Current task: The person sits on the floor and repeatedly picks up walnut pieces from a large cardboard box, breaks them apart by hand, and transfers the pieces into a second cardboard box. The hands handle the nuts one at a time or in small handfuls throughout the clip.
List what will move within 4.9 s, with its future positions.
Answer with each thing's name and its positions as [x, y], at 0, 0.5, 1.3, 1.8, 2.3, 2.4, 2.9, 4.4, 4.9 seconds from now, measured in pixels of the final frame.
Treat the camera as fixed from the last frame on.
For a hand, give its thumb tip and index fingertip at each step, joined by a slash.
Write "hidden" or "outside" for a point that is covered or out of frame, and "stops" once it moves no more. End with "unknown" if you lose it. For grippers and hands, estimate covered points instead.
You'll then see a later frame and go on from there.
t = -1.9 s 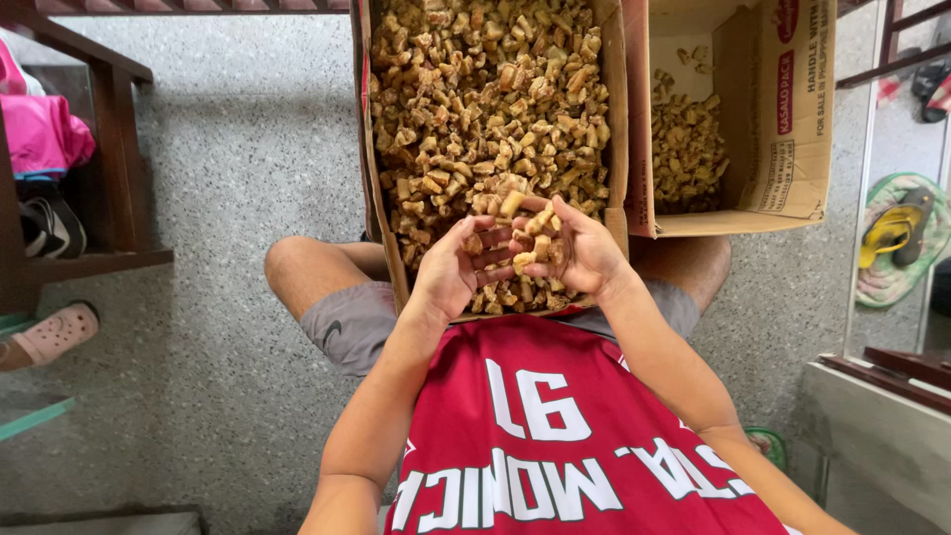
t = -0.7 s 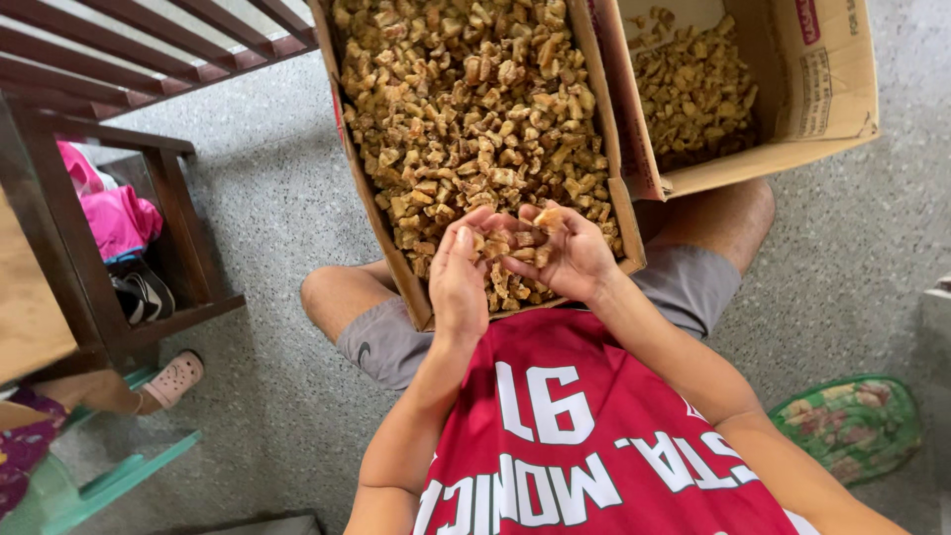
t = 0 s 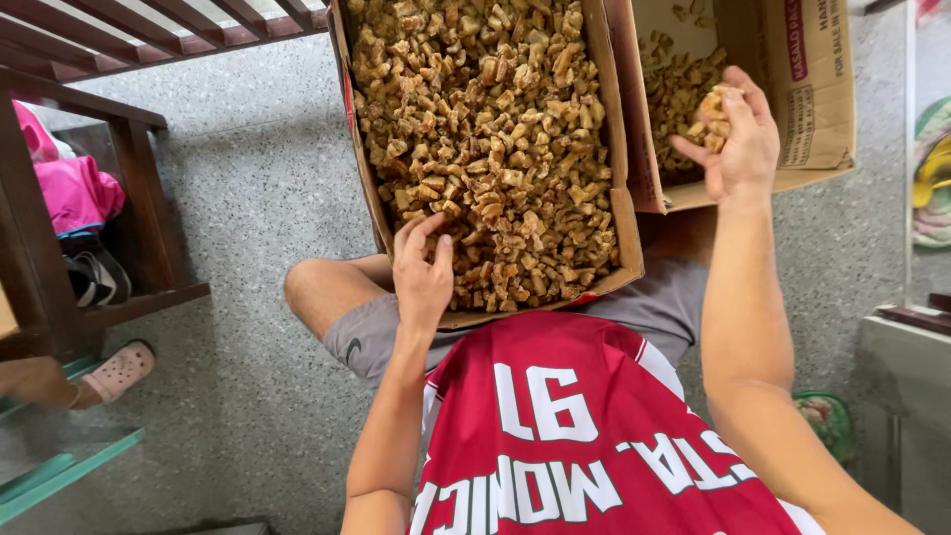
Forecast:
handful of walnut pieces: hidden hidden [471, 199] [474, 192] [434, 179] [423, 175] [437, 210] [578, 214] hidden
left hand: [445, 237]/[439, 217] [485, 234]/[480, 217] [469, 195]/[471, 186] [475, 192]/[478, 176] [431, 179]/[433, 172] [425, 181]/[423, 169] [438, 214]/[429, 192] [539, 254]/[539, 241] [541, 282]/[535, 271]
right hand: [722, 103]/[721, 86] [512, 197]/[513, 176] outside unknown

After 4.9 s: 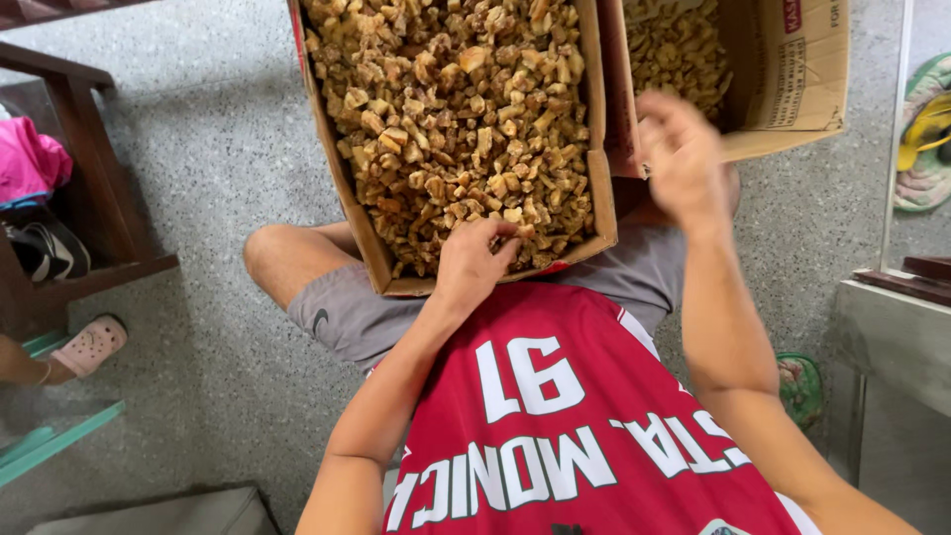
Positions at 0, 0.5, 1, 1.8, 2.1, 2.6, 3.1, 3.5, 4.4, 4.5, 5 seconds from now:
walnut piece: [525, 232] [503, 219] [707, 89] hidden hidden hidden hidden hidden hidden hidden hidden
handful of walnut pieces: hidden hidden hidden [476, 223] [481, 223] [495, 225] [495, 222] [505, 232] [538, 206] [622, 159] hidden
left hand: [516, 243]/[510, 232] [499, 223]/[501, 222] [483, 249]/[466, 210] [458, 224]/[462, 201] [462, 216]/[471, 205] [473, 214]/[473, 198] [501, 247]/[489, 223] [492, 244]/[486, 230] [493, 230]/[479, 215] [433, 188]/[411, 167] [431, 182]/[413, 169]
right hand: [634, 136]/[632, 111] [516, 222]/[511, 210] [694, 106]/[705, 79] [493, 220]/[487, 199] [500, 216]/[485, 205] [505, 204]/[482, 199] [508, 231]/[485, 202] [513, 223]/[484, 208] [543, 168]/[534, 179] [625, 120]/[622, 124] [539, 159]/[545, 115]

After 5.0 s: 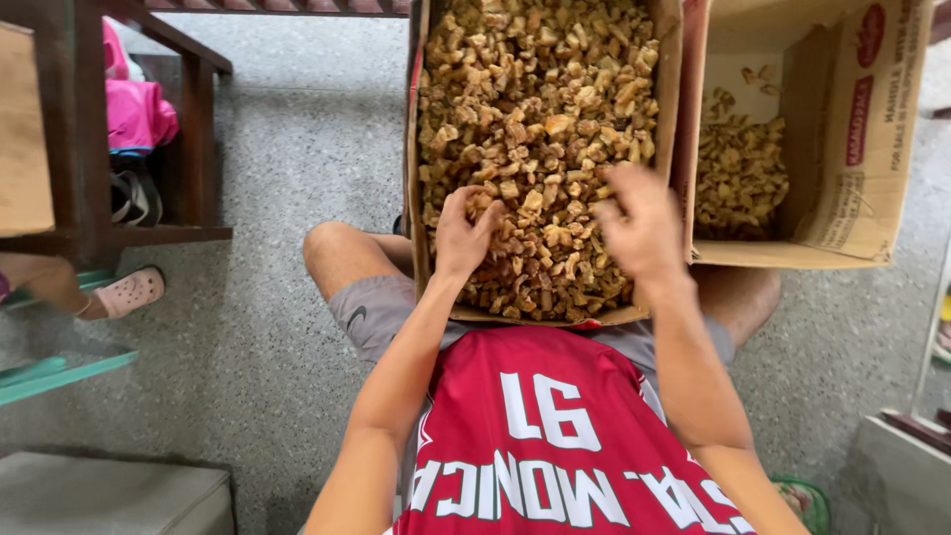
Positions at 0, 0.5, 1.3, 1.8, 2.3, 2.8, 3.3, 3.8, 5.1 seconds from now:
handful of walnut pieces: hidden [495, 236] [529, 246] [541, 260] [549, 260] [521, 254] [509, 235] [626, 228] hidden
left hand: [499, 206]/[486, 192] [465, 202]/[511, 217] [521, 243]/[530, 228] [535, 251]/[544, 249] [546, 274]/[549, 246] [518, 235]/[537, 231] [495, 216]/[529, 203] [510, 233]/[513, 214] [520, 174]/[520, 153]
right hand: [602, 211]/[616, 174] [538, 269]/[545, 239] [537, 255]/[535, 243] [555, 260]/[541, 260] [565, 250]/[550, 274] [569, 250]/[545, 269] [547, 252]/[534, 236] [639, 204]/[628, 204] [558, 108]/[557, 88]

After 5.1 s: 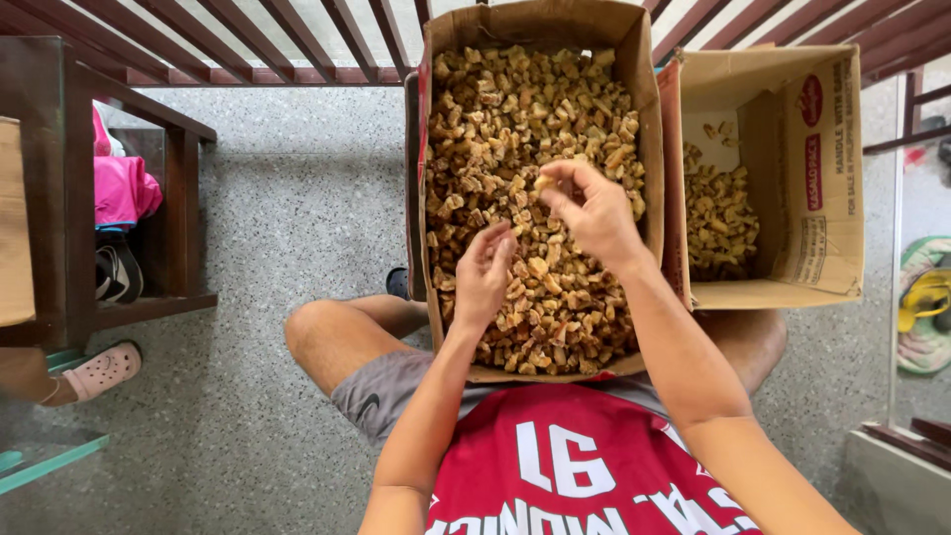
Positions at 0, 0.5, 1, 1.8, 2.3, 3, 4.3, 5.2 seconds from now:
handful of walnut pieces: hidden hidden hidden [519, 279] [546, 307] [543, 307] [561, 318] [563, 336]
left hand: [509, 246]/[507, 226] [508, 249]/[506, 228] [508, 261]/[487, 225] [502, 267]/[512, 260] [504, 285]/[529, 281] [503, 281]/[531, 284] [553, 326]/[552, 312] [576, 338]/[581, 324]

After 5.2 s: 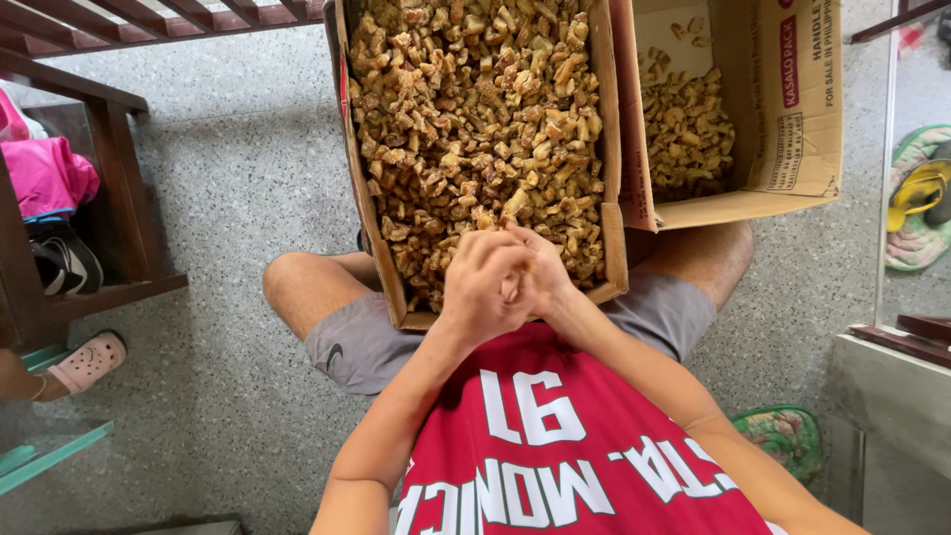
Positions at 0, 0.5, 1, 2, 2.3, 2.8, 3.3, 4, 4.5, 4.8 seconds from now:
handful of walnut pieces: [516, 270] [624, 184] hidden hidden hidden hidden hidden hidden hidden hidden
handful of walnut pieces: hidden hidden hidden [483, 243] [482, 240] [491, 240] [508, 239] [512, 248] [680, 124] hidden
left hand: [525, 271]/[526, 256] [473, 245]/[467, 219] [478, 245]/[461, 225] [420, 235]/[460, 210] [424, 239]/[462, 204] [427, 223]/[462, 195] [437, 215]/[473, 196] [504, 257]/[514, 239] [486, 285]/[463, 230] [485, 268]/[467, 239]
right hand: [515, 221]/[505, 233] [648, 157]/[627, 163] [581, 242]/[582, 207] [549, 199]/[496, 203] [540, 201]/[511, 210] [543, 210]/[509, 198] [579, 201]/[557, 202] [523, 217]/[501, 223] [675, 120]/[703, 96] [552, 230]/[557, 192]

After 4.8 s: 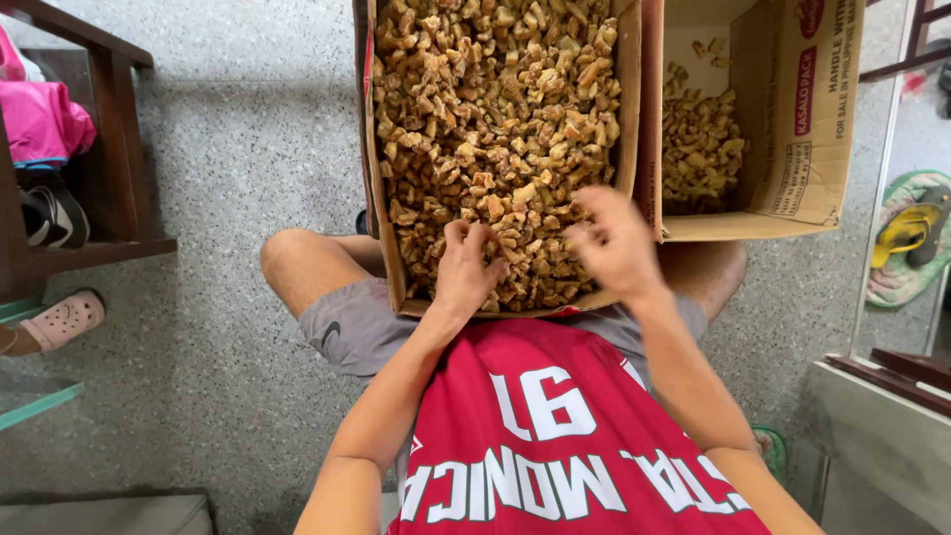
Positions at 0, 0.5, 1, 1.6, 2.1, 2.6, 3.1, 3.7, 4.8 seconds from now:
handful of walnut pieces: hidden [491, 231] [493, 236] [519, 245] [531, 252] stops
left hand: [503, 265]/[489, 234] [483, 231]/[474, 218] [463, 223]/[483, 215] [466, 218]/[498, 211] [496, 238]/[509, 239] [500, 235]/[512, 241] [512, 243]/[513, 229] [487, 232]/[500, 222] [533, 266]/[554, 252]
right hand: [577, 233]/[585, 197] [504, 261]/[499, 217] [509, 247]/[504, 223] [566, 214]/[539, 207] [568, 217]/[540, 209] [548, 233]/[530, 224] [550, 230]/[530, 228] [575, 225]/[551, 213] [535, 221]/[512, 223]

